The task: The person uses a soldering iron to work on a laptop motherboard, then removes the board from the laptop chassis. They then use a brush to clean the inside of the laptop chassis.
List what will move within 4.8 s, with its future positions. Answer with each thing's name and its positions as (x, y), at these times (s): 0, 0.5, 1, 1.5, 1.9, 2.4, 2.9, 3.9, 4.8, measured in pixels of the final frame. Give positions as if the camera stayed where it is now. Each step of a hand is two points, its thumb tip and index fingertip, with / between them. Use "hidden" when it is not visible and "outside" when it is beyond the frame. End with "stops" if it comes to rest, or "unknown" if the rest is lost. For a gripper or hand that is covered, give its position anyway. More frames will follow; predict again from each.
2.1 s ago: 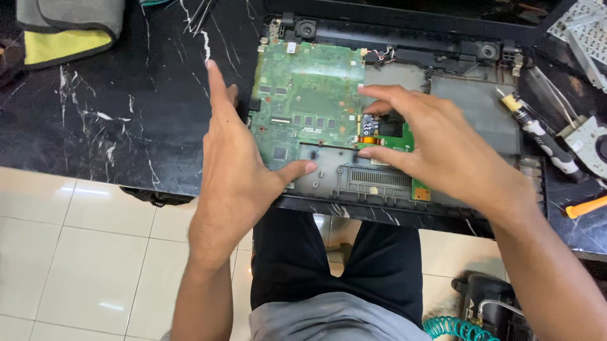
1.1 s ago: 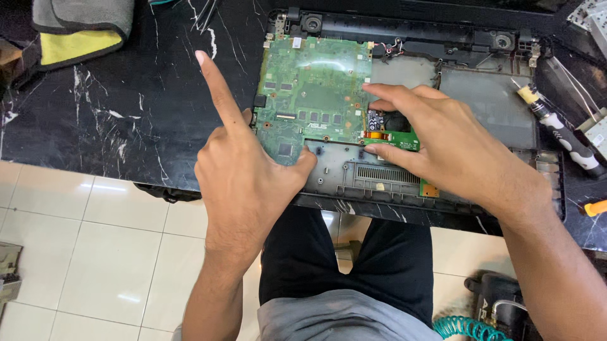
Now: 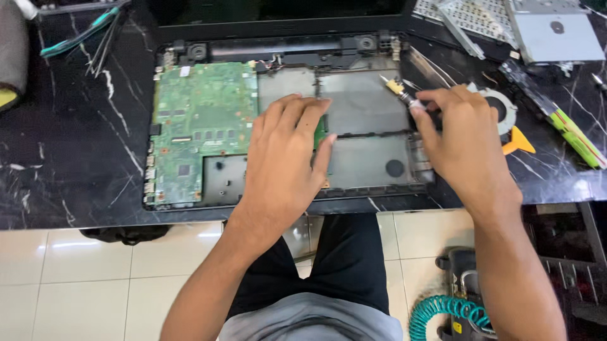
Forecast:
black and white screwdriver with yellow tip: (425, 110) (415, 85) (243, 83) (214, 49) (202, 45) (195, 47) (197, 48) (198, 48) (200, 52)
left hand: (329, 137)/(327, 103) (328, 144)/(329, 112) (175, 97)/(171, 66) (172, 69)/(179, 70) (174, 56)/(171, 61) (146, 64)/(137, 28) (163, 65)/(128, 14) (168, 62)/(138, 20) (173, 71)/(138, 20)
right hand: (416, 108)/(418, 99) (419, 88)/(420, 80) (249, 89)/(251, 76) (212, 65)/(212, 53) (191, 68)/(193, 51) (182, 64)/(195, 56) (181, 62)/(191, 51) (186, 61)/(188, 50) (203, 63)/(192, 55)

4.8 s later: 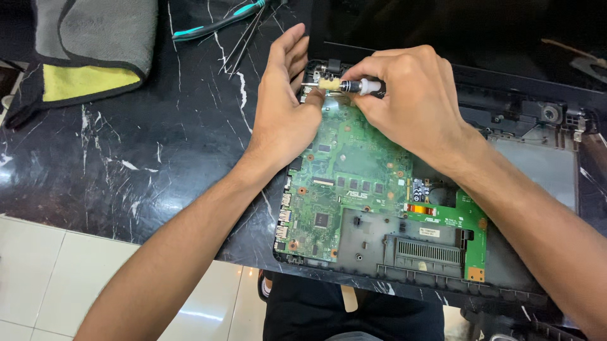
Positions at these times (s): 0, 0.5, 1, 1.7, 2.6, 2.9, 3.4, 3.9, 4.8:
black and white screwdriver with yellow tip: (375, 87) (378, 90) (381, 84) (383, 85) (438, 100) (432, 130) (476, 148) (392, 236) (361, 259)
left hand: (317, 91)/(303, 27) (317, 93)/(304, 28) (311, 79)/(303, 26) (300, 74)/(305, 26) (300, 79)/(310, 26) (301, 78)/(312, 24) (300, 76)/(315, 29) (308, 133)/(288, 73) (305, 207)/(270, 129)
right hand: (356, 92)/(347, 79) (356, 93)/(350, 80) (350, 84)/(347, 74) (338, 87)/(347, 79) (408, 110)/(444, 74) (406, 137)/(452, 104) (455, 139)/(515, 114) (380, 237)/(415, 215) (345, 258)/(383, 241)

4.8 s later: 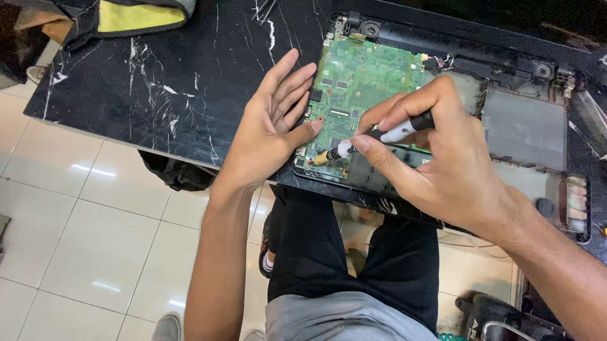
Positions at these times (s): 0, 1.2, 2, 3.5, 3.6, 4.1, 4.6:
black and white screwdriver with yellow tip: (372, 139) (319, 108) (303, 137) hidden hidden hidden hidden
left hand: (321, 126)/(296, 54) (272, 112)/(305, 85) (333, 140)/(341, 86) (336, 101)/(327, 94) (304, 147)/(302, 155) (341, 108)/(305, 46) (306, 93)/(296, 109)
right hand: (358, 142)/(391, 120) (288, 112)/(295, 88) (291, 97)/(266, 58) (297, 109)/(257, 55) (303, 103)/(266, 48) (304, 92)/(265, 41) (300, 100)/(257, 52)

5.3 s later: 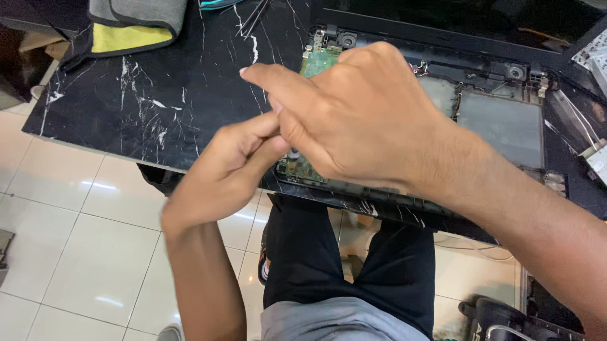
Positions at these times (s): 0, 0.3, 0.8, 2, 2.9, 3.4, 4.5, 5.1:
black and white screwdriver with yellow tip: (293, 152) hidden hidden hidden hidden hidden (297, 120) (303, 114)
left hand: (289, 136)/(302, 153) (272, 132)/(254, 161) (302, 133)/(295, 132) (299, 128)/(285, 136) (299, 143)/(306, 150) (307, 146)/(307, 149) (260, 112)/(274, 104) (293, 124)/(289, 108)
right hand: (291, 105)/(256, 71) (263, 118)/(243, 82) (291, 103)/(257, 66) (278, 101)/(247, 61) (283, 100)/(255, 63) (270, 103)/(246, 57) (266, 156)/(289, 117) (259, 143)/(307, 107)

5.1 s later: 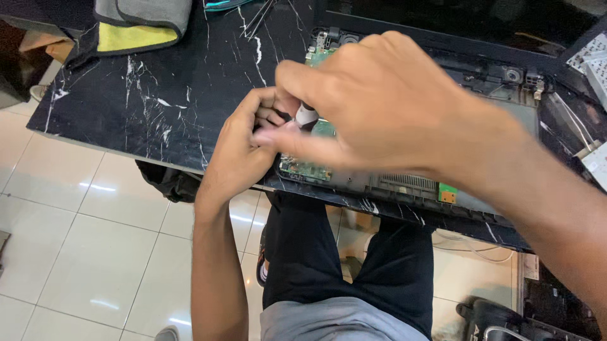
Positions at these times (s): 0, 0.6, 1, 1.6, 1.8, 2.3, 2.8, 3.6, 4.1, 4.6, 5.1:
black and white screwdriver with yellow tip: (306, 114) (301, 112) (314, 111) (308, 127) (312, 129) (318, 126) (306, 130) (304, 129) (298, 128) (305, 129) (312, 127)
left hand: (295, 124)/(292, 108) (288, 122)/(288, 113) (280, 120)/(292, 103) (277, 122)/(289, 109) (275, 120)/(290, 106) (276, 120)/(291, 104) (278, 122)/(286, 113) (273, 123)/(288, 115) (271, 123)/(283, 122) (274, 124)/(288, 116) (296, 190)/(301, 150)
right hand: (264, 141)/(311, 107) (283, 153)/(292, 113) (280, 125)/(308, 97) (302, 141)/(302, 125) (299, 144)/(289, 134) (318, 148)/(306, 117) (283, 137)/(286, 117) (276, 152)/(292, 113) (307, 153)/(301, 126) (304, 138)/(285, 117) (295, 124)/(308, 116)

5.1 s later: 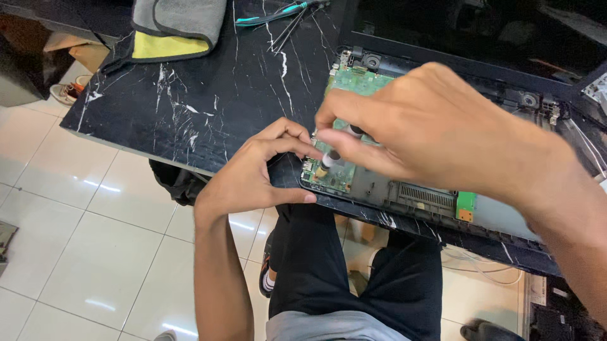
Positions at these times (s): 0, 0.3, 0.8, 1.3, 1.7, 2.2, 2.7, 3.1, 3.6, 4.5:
black and white screwdriver with yellow tip: (344, 141) (340, 140) (343, 143) (342, 140) (341, 138) (341, 142) (344, 137) (347, 139) (386, 118) (489, 160)
left hand: (318, 200)/(325, 162) (318, 197)/(323, 162) (320, 198)/(321, 172) (319, 199)/(322, 174) (318, 198)/(320, 175) (318, 200)/(320, 176) (319, 199)/(322, 177) (318, 199)/(320, 177) (319, 199)/(324, 174) (394, 176)/(383, 162)
right hand: (329, 138)/(341, 131) (331, 141)/(328, 129) (314, 158)/(328, 126) (362, 170)/(328, 130) (318, 150)/(336, 128) (355, 171)/(334, 131) (333, 147)/(330, 133) (364, 156)/(334, 125) (381, 110)/(392, 88) (555, 140)/(549, 143)

